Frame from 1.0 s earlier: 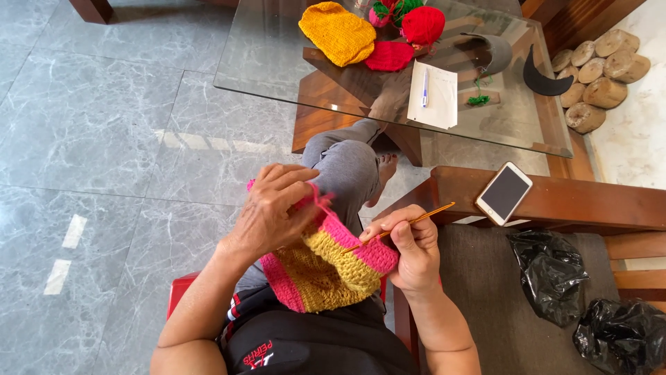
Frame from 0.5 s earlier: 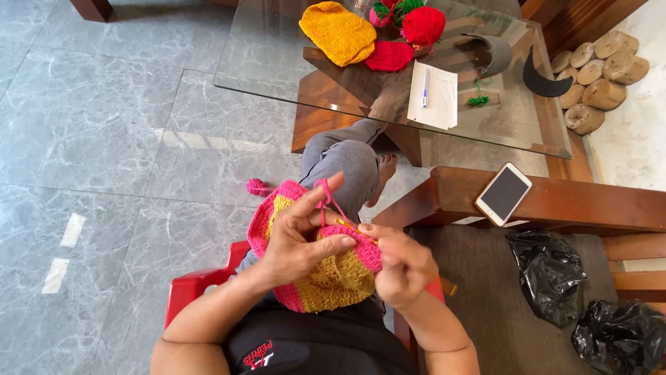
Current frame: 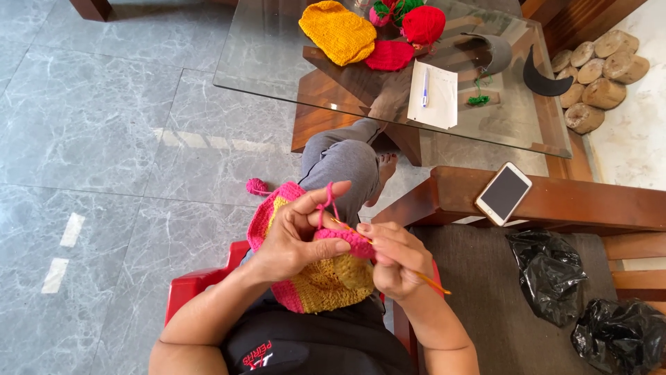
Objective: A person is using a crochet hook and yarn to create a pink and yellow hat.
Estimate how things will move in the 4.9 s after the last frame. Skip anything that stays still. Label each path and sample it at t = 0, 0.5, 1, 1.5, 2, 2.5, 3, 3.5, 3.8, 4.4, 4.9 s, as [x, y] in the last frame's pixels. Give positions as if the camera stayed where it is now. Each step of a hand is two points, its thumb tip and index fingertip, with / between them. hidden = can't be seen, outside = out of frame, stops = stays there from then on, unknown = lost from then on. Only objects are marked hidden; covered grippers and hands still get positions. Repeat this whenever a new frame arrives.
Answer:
orange crochet hook: [393, 257] [411, 248] [406, 226] [403, 236] [379, 253] [418, 253] [404, 266] [416, 263] [413, 264] [395, 230] [412, 219]
left hand: [347, 254]/[343, 184] [345, 248]/[345, 216] [322, 193]/[318, 187] [344, 274]/[357, 201] [353, 251]/[343, 198] [341, 247]/[341, 202] [346, 253]/[345, 206] [340, 252]/[339, 214] [335, 257]/[328, 225] [351, 249]/[342, 190] [313, 233]/[318, 228]
right hand: [381, 260]/[375, 245] [411, 249]/[393, 244] [409, 223]/[394, 225] [405, 235]/[388, 234] [369, 256]/[367, 251] [414, 255]/[398, 243] [387, 268]/[379, 256] [407, 269]/[392, 259] [409, 271]/[393, 260] [396, 225]/[383, 223] [413, 213]/[400, 217]

